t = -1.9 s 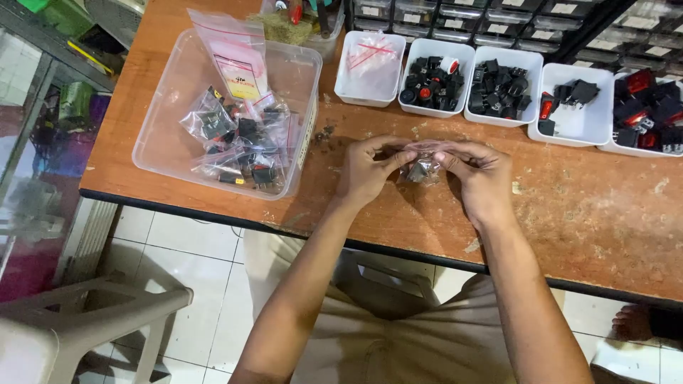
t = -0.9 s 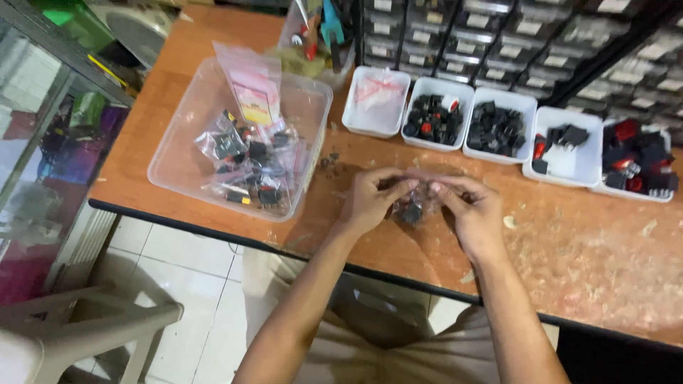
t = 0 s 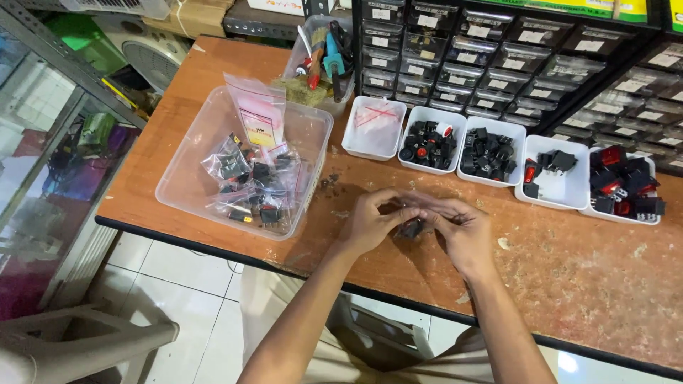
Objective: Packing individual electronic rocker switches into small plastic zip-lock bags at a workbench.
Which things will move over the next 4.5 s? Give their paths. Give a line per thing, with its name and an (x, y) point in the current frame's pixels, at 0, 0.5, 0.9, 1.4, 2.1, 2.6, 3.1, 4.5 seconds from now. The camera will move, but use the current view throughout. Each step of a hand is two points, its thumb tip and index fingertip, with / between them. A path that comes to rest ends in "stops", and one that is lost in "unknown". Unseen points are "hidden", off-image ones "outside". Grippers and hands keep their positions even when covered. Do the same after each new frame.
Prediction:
small zip-lock bag with a switch inside: (413, 219) (414, 211) (413, 208) (416, 216) (412, 223) (412, 224) (409, 214) (370, 193)
left hand: (421, 209)/(417, 198) (407, 193)/(410, 187) (403, 190)/(407, 186) (415, 203)/(413, 191) (416, 200)/(415, 195) (417, 199)/(416, 194) (406, 191)/(407, 188) (380, 208)/(362, 161)
right hand: (419, 209)/(424, 196) (416, 216)/(424, 196) (426, 211)/(428, 198) (417, 211)/(417, 205) (423, 203)/(424, 196) (417, 200)/(419, 194) (428, 192)/(421, 190) (440, 197)/(437, 193)

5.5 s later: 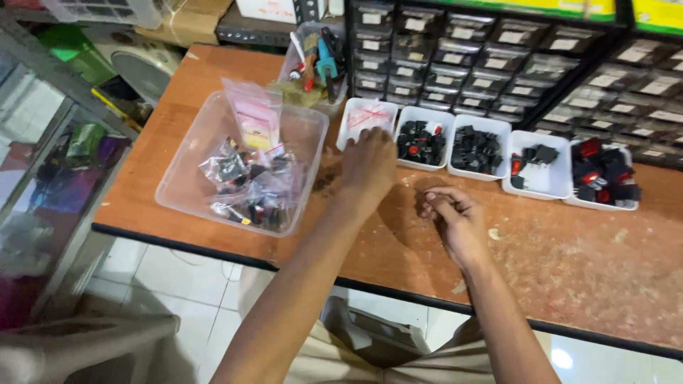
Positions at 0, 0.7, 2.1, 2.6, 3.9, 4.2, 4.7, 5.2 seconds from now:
small clear zip-lock bag: hidden (374, 117) (434, 202) (425, 202) (414, 202) (416, 202) (419, 206) (428, 189)
left hand: (386, 162)/(386, 147) (380, 148)/(382, 130) (423, 206)/(413, 185) (432, 182)/(427, 177) (407, 178)/(407, 176) (412, 178)/(411, 176) (421, 189)/(421, 189) (373, 164)/(377, 166)
right hand: (427, 195)/(425, 190) (427, 194)/(424, 188) (440, 195)/(455, 202) (424, 192)/(430, 185) (437, 187)/(430, 187) (443, 185)/(430, 196) (430, 196)/(424, 205) (450, 185)/(451, 185)

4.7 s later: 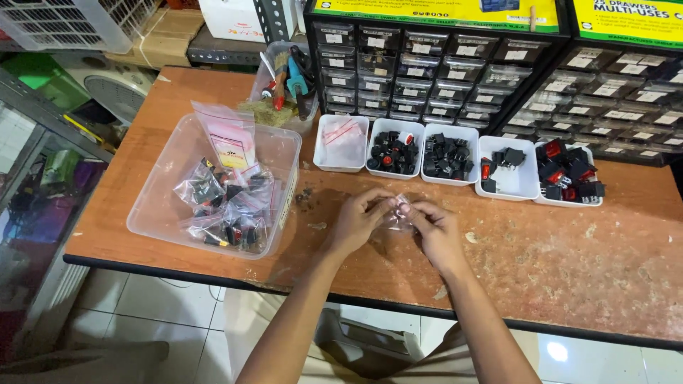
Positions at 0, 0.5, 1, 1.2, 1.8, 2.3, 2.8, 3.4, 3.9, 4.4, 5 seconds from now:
small clear zip-lock bag: (396, 215) (404, 198) (403, 198) (406, 197) (402, 196) (402, 194) (399, 193) (394, 200) (395, 207) (392, 212) (379, 203)
left hand: (396, 199)/(397, 199) (349, 177)/(353, 179) (409, 215)/(403, 200) (410, 217)/(402, 202) (396, 207)/(393, 206) (400, 203)/(388, 214) (402, 205)/(386, 208) (393, 200)/(394, 194) (392, 195)/(394, 192) (377, 192)/(379, 188) (350, 186)/(355, 184)
right hand: (405, 205)/(400, 215) (425, 193)/(425, 193) (403, 207)/(402, 199) (401, 208)/(402, 205) (400, 206)/(403, 206) (400, 204)/(403, 205) (408, 205)/(410, 204) (396, 216)/(397, 213) (397, 217)/(396, 215) (386, 227)/(386, 226) (398, 210)/(392, 225)

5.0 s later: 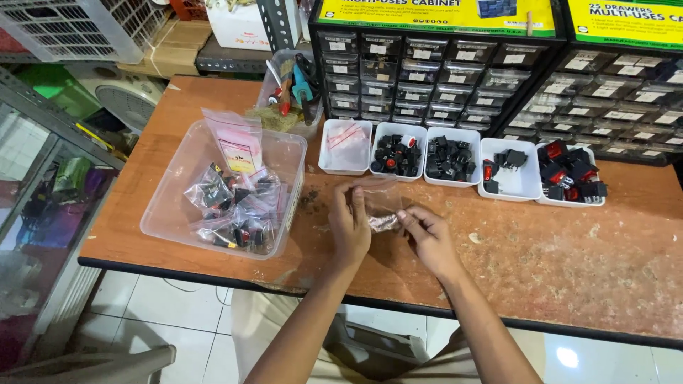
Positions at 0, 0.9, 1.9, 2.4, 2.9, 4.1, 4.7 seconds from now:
small clear zip-lock bag: (381, 205) (389, 198) (389, 210) (390, 212) (395, 214) (403, 217) (405, 204)
red and black rocker switch: (489, 172) (492, 170) (405, 204) (402, 213) (399, 216) (407, 213) (404, 209)
left hand: (352, 189)/(357, 187) (386, 196)/(396, 173) (396, 216)/(387, 194) (380, 220)/(387, 198) (386, 228)/(397, 204) (416, 227)/(410, 193) (405, 219)/(407, 189)
right hand: (400, 211)/(394, 226) (492, 169)/(499, 154) (407, 214)/(417, 191) (406, 219)/(413, 200) (398, 221)/(400, 205) (415, 206)/(424, 204) (410, 209)/(414, 201)

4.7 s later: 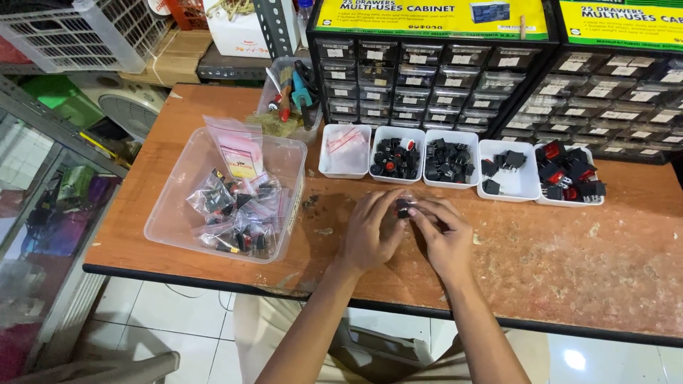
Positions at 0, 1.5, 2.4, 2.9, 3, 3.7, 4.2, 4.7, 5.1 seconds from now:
small clear zip-lock bag: (404, 206) (404, 219) (416, 191) (403, 188) (403, 187) (402, 188) (408, 206) (410, 209) (411, 217)
red and black rocker switch: (403, 210) (400, 227) (411, 206) (406, 201) (406, 200) (404, 200) (404, 221) (407, 220) (406, 228)
left hand: (405, 220)/(406, 191) (400, 214)/(392, 199) (396, 213)/(390, 189) (391, 212)/(395, 186) (392, 208)/(395, 186) (396, 213)/(391, 183) (400, 215)/(399, 191) (399, 213)/(400, 189) (401, 218)/(406, 198)
right hand: (410, 210)/(414, 203) (415, 210)/(431, 186) (421, 209)/(426, 196) (411, 220)/(424, 188) (411, 216)/(425, 186) (414, 221)/(422, 194) (406, 211)/(406, 205) (406, 206)/(408, 202) (401, 216)/(404, 211)

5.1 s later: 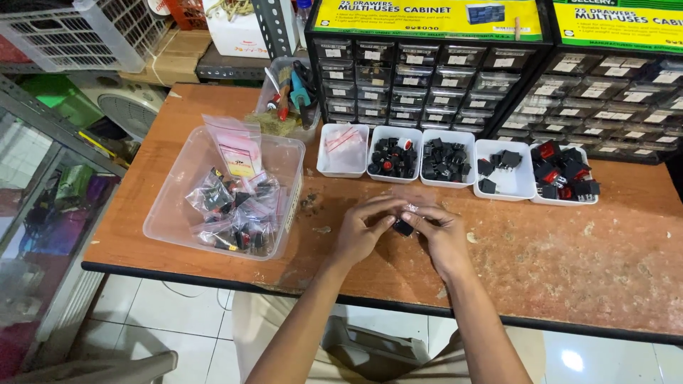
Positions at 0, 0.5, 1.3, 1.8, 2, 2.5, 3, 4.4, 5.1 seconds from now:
left hand: (398, 216)/(403, 196) (394, 213)/(394, 187) (402, 222)/(403, 191) (383, 203)/(387, 201) (398, 210)/(396, 205) (388, 205)/(387, 192) (396, 210)/(395, 208) (391, 203)/(394, 208) (387, 201)/(388, 201)
right hand: (398, 214)/(402, 210) (403, 210)/(405, 198) (410, 206)/(412, 197) (411, 208)/(409, 201) (412, 205)/(410, 198) (408, 210)/(405, 201) (408, 202)/(402, 198) (401, 208)/(398, 206) (414, 202)/(408, 199)

